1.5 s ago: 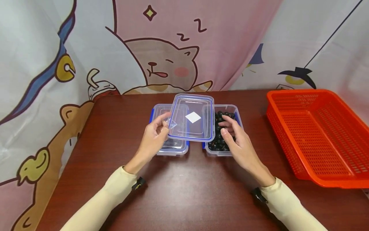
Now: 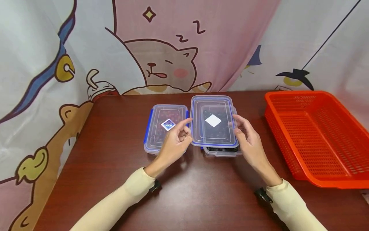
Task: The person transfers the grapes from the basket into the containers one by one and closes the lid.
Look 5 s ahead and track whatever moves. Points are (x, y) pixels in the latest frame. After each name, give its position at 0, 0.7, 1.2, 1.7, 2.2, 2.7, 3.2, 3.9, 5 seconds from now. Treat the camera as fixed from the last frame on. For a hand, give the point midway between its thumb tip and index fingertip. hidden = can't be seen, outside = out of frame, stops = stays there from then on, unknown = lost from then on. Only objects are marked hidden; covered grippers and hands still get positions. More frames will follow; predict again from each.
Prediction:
clear plastic lid with blue seal and diamond label: (213, 121) (223, 120) (225, 118) (227, 111) (230, 107) (233, 107) (236, 111) (230, 120) (223, 126)
left hand: (197, 128) (207, 127) (207, 126) (208, 120) (208, 115) (209, 113) (209, 114) (211, 117) (215, 128)
right hand: (239, 121) (249, 122) (251, 119) (255, 116) (255, 111) (258, 111) (256, 117) (258, 118) (243, 126)

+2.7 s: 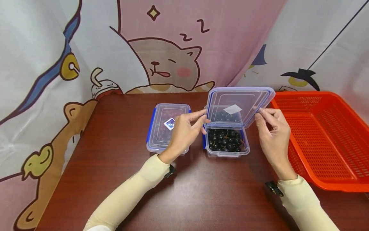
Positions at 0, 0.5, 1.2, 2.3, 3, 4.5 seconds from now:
clear plastic lid with blue seal and diamond label: (237, 107) (239, 112) (233, 120) (226, 126) stops
left hand: (212, 113) (212, 113) (214, 116) (218, 128) stops
right hand: (262, 112) (260, 118) (262, 119) (247, 126) stops

